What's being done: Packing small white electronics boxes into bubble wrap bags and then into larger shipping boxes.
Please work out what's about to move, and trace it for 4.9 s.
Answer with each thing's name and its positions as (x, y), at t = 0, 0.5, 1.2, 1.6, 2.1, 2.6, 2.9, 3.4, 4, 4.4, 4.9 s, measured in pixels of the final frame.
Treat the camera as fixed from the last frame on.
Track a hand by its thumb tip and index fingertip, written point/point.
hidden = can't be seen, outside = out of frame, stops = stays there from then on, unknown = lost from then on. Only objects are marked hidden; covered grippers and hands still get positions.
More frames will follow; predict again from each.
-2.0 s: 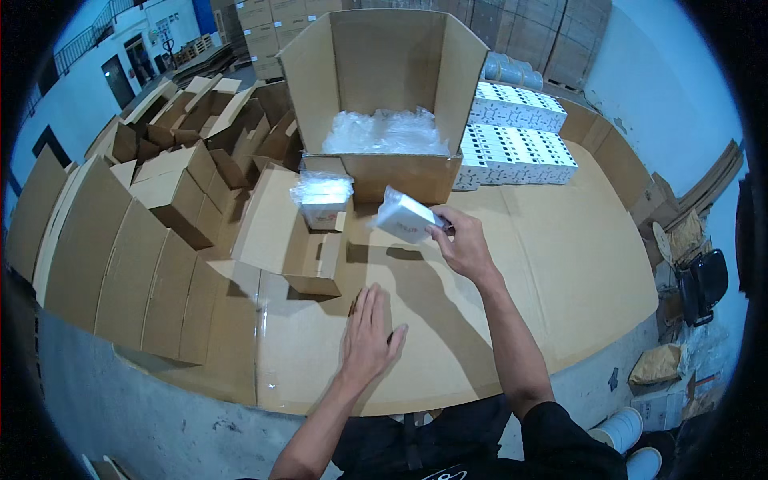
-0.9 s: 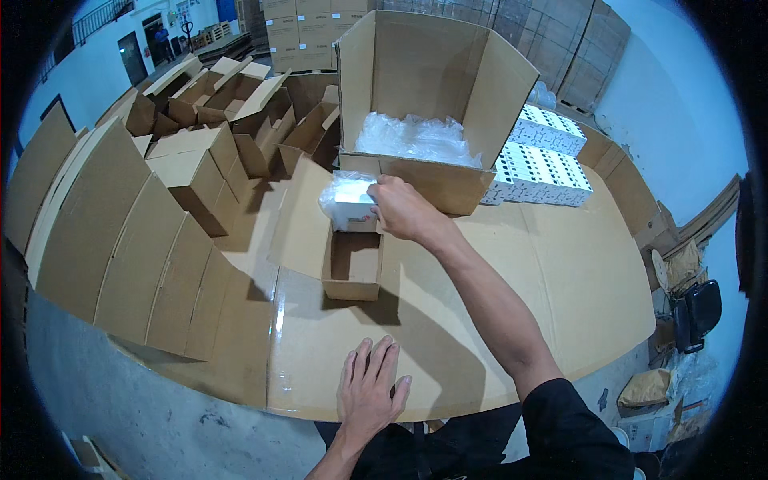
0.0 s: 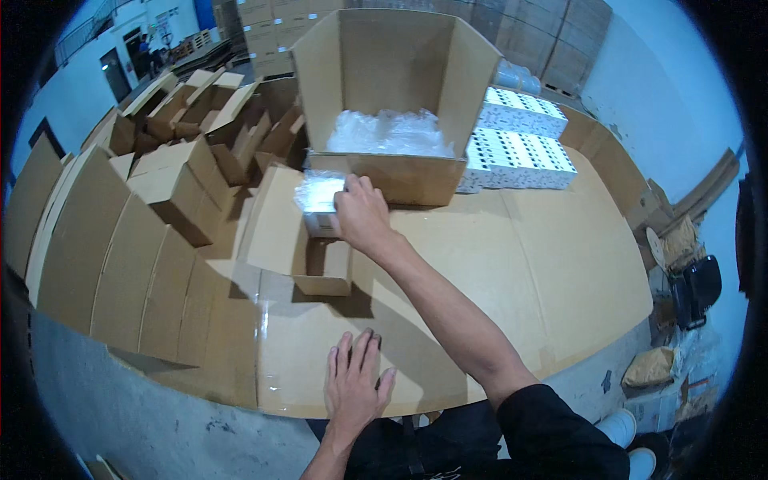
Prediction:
small white electronics box: (469, 181) (469, 181) (469, 181) (470, 194) (446, 237) (416, 233) (416, 237) (421, 241) stops
left hand: (392, 373)/(377, 341) (403, 316)/(391, 281) (406, 253)/(394, 225) (407, 254)/(395, 225) (399, 248)/(398, 239) (395, 244)/(384, 222) (392, 249)/(385, 229) (388, 253)/(380, 226) (415, 140)/(405, 124) (409, 150)/(398, 146) (406, 81)/(406, 79)
right hand: (339, 215)/(342, 208) (449, 238)/(452, 220) (470, 195)/(480, 168) (477, 202)/(474, 187) (450, 248)/(453, 232) (435, 253)/(435, 243) (432, 253)/(439, 235) (444, 261)/(442, 234) (451, 264)/(453, 244) stops

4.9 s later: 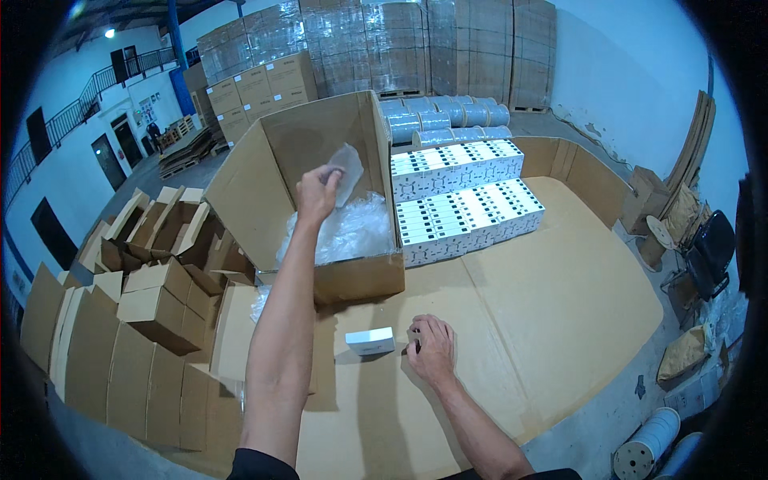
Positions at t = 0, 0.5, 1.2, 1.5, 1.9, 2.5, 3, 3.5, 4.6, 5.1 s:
clear bubble wrap bag: (344, 172) (340, 248) (392, 384) (388, 373) (397, 378) (387, 378) (387, 384) (387, 391) (377, 386) (370, 362)
left hand: (338, 175)/(340, 171) (320, 250)/(329, 245) (381, 375)/(377, 367) (365, 369)/(354, 359) (365, 370)/(358, 358) (366, 366)/(364, 362) (391, 387)/(370, 367) (390, 386)/(364, 365) (393, 402)/(373, 365) (386, 388)/(362, 359)
right hand: (416, 343)/(415, 329) (416, 340)/(417, 330) (398, 365)/(400, 367) (404, 367)/(412, 372) (402, 363)/(404, 367) (403, 349)/(401, 359) (406, 361)/(411, 348) (398, 376)/(397, 371) (375, 376)/(366, 369) (405, 330)/(395, 306)

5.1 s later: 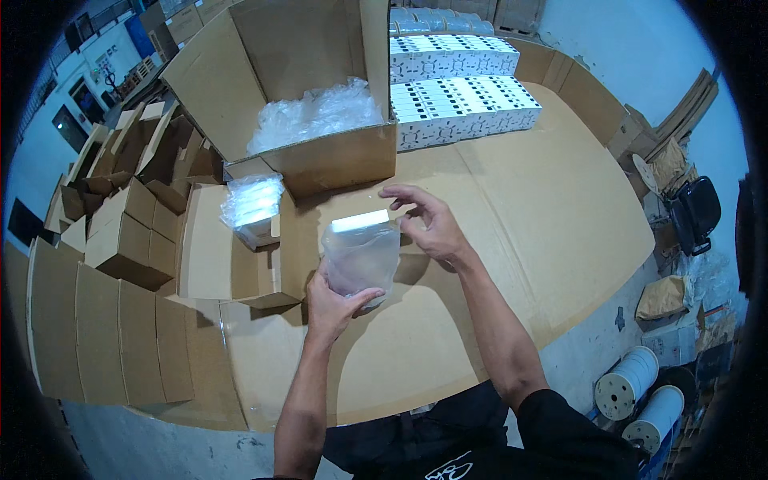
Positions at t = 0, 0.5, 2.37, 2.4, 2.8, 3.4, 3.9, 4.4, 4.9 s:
small white electronics box: (360, 224) (379, 217) (358, 247) (357, 244) (364, 246) (355, 235) (362, 245) stops
clear bubble wrap bag: (361, 260) (358, 259) (361, 259) (361, 256) (363, 250) (355, 234) (362, 243) stops
left hand: (381, 291)/(351, 258) (377, 284)/(348, 255) (348, 250)/(341, 244) (345, 247)/(339, 241) (332, 227)/(342, 221) (320, 228)/(331, 212) (355, 240)/(353, 230) (345, 234)/(336, 243) (341, 232)/(332, 243)
right hand: (401, 219)/(388, 191) (398, 223)/(385, 197) (379, 227)/(375, 216) (380, 223)/(376, 212) (381, 215)/(371, 212) (386, 211)/(370, 207) (377, 237)/(369, 229) (381, 228)/(394, 231) (385, 242)/(371, 226)

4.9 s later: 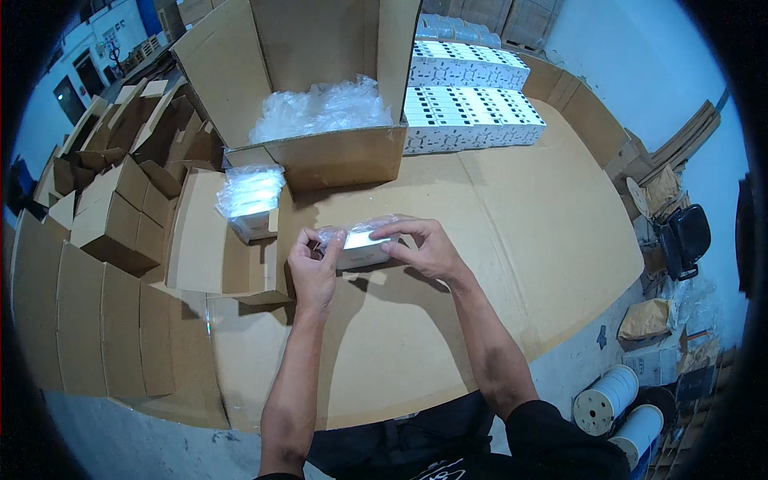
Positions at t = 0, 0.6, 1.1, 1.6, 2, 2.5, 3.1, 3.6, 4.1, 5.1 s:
small white electronics box: (364, 246) (369, 245) (357, 249) (300, 195) (235, 224) (245, 230) stops
clear bubble wrap bag: (362, 244) (369, 245) (356, 249) (299, 192) (234, 221) (243, 231) (247, 225) (250, 230) (248, 224) (248, 224)
left hand: (340, 231)/(330, 242) (364, 252)/(360, 233) (363, 254)/(354, 228) (363, 337)/(346, 306) (361, 346)/(345, 319) (361, 346)/(348, 319) (361, 346)/(346, 318) (359, 346)/(344, 320) (362, 320)/(346, 286) (350, 236)/(347, 214)
right hand: (386, 245)/(372, 228) (381, 245)/(372, 231) (378, 248)/(367, 232) (356, 198)/(350, 180) (276, 213)/(270, 195) (289, 213)/(283, 196) (286, 209)/(271, 199) (274, 225)/(274, 212) (397, 217)/(397, 197) (534, 144)/(537, 122)

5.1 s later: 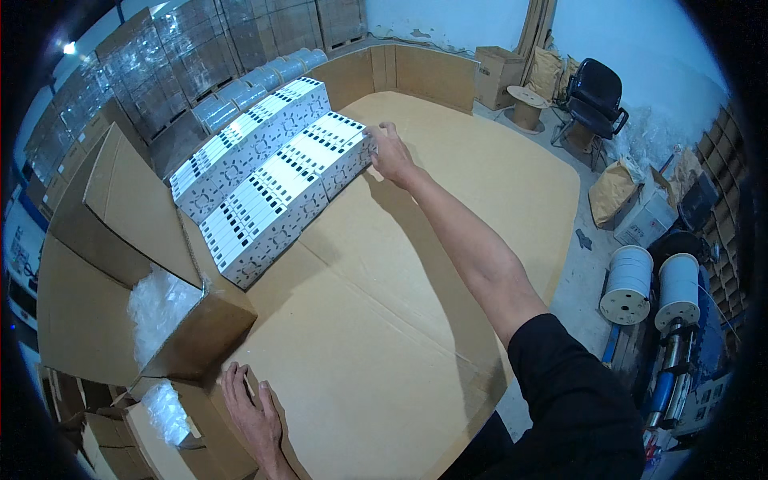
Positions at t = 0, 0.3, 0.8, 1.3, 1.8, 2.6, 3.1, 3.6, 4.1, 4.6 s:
small white electronics box: (370, 146) (372, 162) (358, 231) (252, 388) (235, 365) (241, 389) stops
clear bubble wrap bag: hidden hidden hidden hidden hidden hidden hidden (197, 240) (131, 230) (256, 407)
left hand: (261, 389)/(245, 372) (262, 389)/(246, 372) (258, 386)/(244, 371) (231, 386)/(246, 375) (247, 382)/(230, 367) (242, 408)/(205, 387) (168, 256)/(159, 251) (203, 244)/(195, 236) (123, 233)/(119, 232) (245, 413)/(232, 398)
right hand: (377, 154)/(366, 130) (389, 161)/(376, 146) (372, 228)/(367, 209) (277, 377)/(263, 358) (274, 358)/(266, 346) (302, 362)/(276, 338) (315, 350)/(302, 331) (310, 358)/(300, 336) (306, 355)/(295, 336) (318, 372)/(309, 365)

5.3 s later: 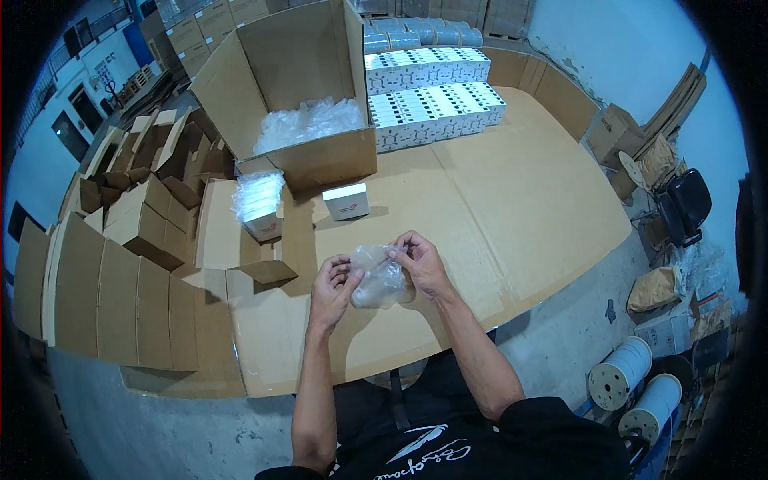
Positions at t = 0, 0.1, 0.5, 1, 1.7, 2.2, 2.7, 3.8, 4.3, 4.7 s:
clear bubble wrap bag: (379, 276) (380, 281) (375, 277) (360, 276) (358, 260) (362, 251) (370, 260) (371, 265) stops
left hand: (357, 268)/(350, 263) (362, 260)/(356, 259) (350, 253)/(341, 253) (328, 250)/(318, 255) (354, 270)/(336, 252) (330, 260)/(325, 241) (368, 273)/(348, 254) (369, 272)/(354, 256) (376, 273)/(356, 254) (380, 282)/(354, 255)
right hand: (390, 250)/(396, 248) (384, 258)/(390, 252) (397, 253)/(402, 236) (385, 283)/(387, 278) (406, 231)/(405, 217) (385, 250)/(381, 251) (407, 218)/(397, 215) (381, 236)/(375, 221) (376, 253)/(363, 246) (373, 247)/(346, 240)

